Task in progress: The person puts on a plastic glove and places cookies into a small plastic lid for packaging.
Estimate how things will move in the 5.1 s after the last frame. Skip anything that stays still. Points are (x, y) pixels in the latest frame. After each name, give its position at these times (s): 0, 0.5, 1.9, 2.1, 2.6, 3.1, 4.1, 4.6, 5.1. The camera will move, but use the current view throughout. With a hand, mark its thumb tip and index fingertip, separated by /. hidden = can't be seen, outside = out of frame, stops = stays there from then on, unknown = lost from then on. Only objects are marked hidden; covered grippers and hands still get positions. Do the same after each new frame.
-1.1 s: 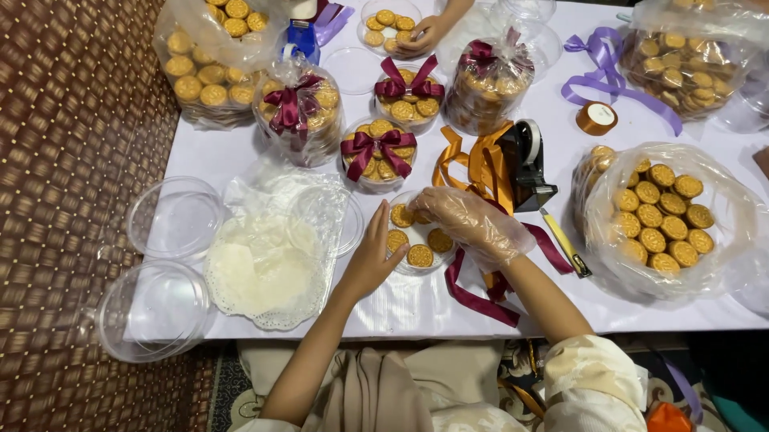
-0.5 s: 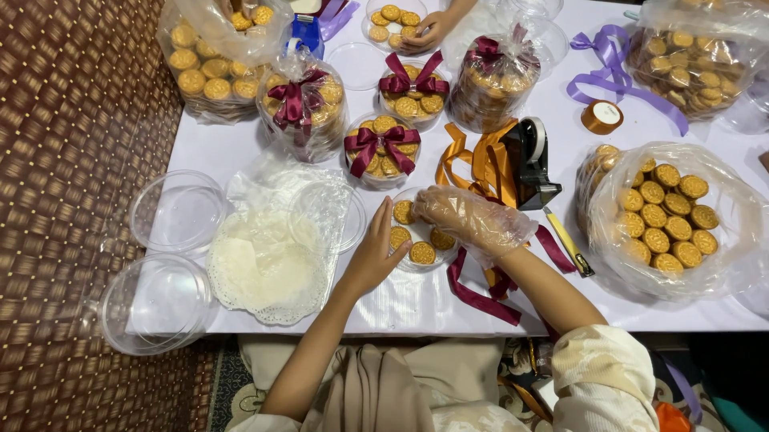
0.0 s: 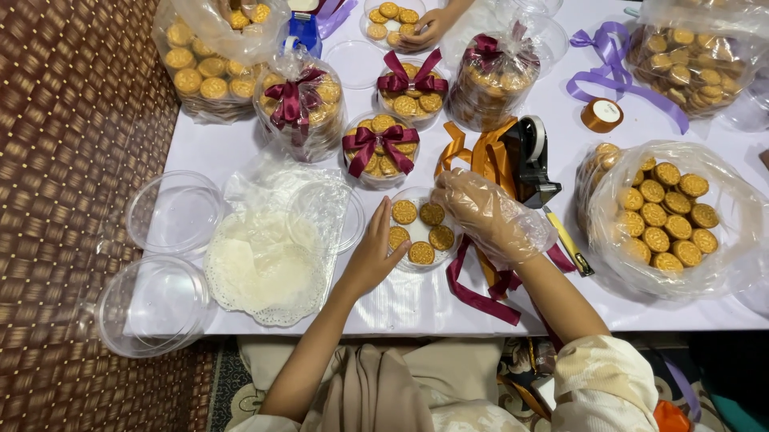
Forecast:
right hand: (443, 204)/(443, 196) (445, 223)/(450, 209) (427, 220)/(435, 215) (422, 223)/(429, 214) (420, 225)/(428, 216) (423, 232)/(429, 215) (414, 235)/(423, 220) (420, 235)/(428, 219) (424, 228)/(430, 212)

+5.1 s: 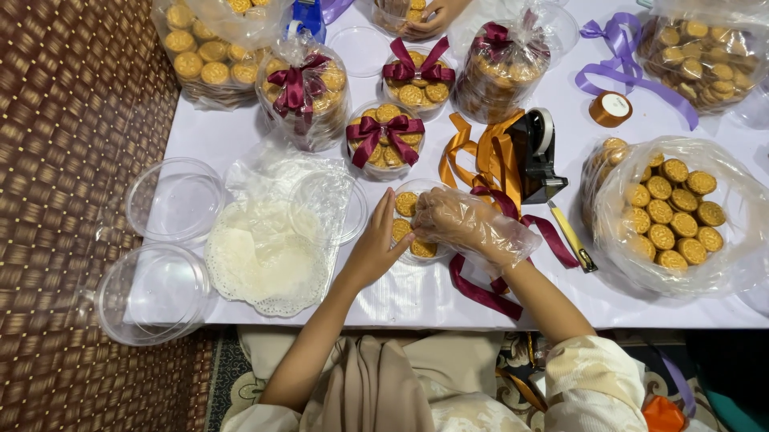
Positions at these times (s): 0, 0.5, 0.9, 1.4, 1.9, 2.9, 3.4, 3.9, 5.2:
round golden cookie: hidden hidden hidden hidden hidden hidden (648, 218) (646, 219) (587, 194)
right hand: (427, 219)/(434, 204) (435, 216)/(443, 203) (446, 222)/(454, 210) (450, 207)/(460, 198) (438, 198)/(449, 194) (651, 172)/(653, 176) (650, 215)/(659, 201) (637, 229)/(645, 212) (594, 180)/(591, 170)

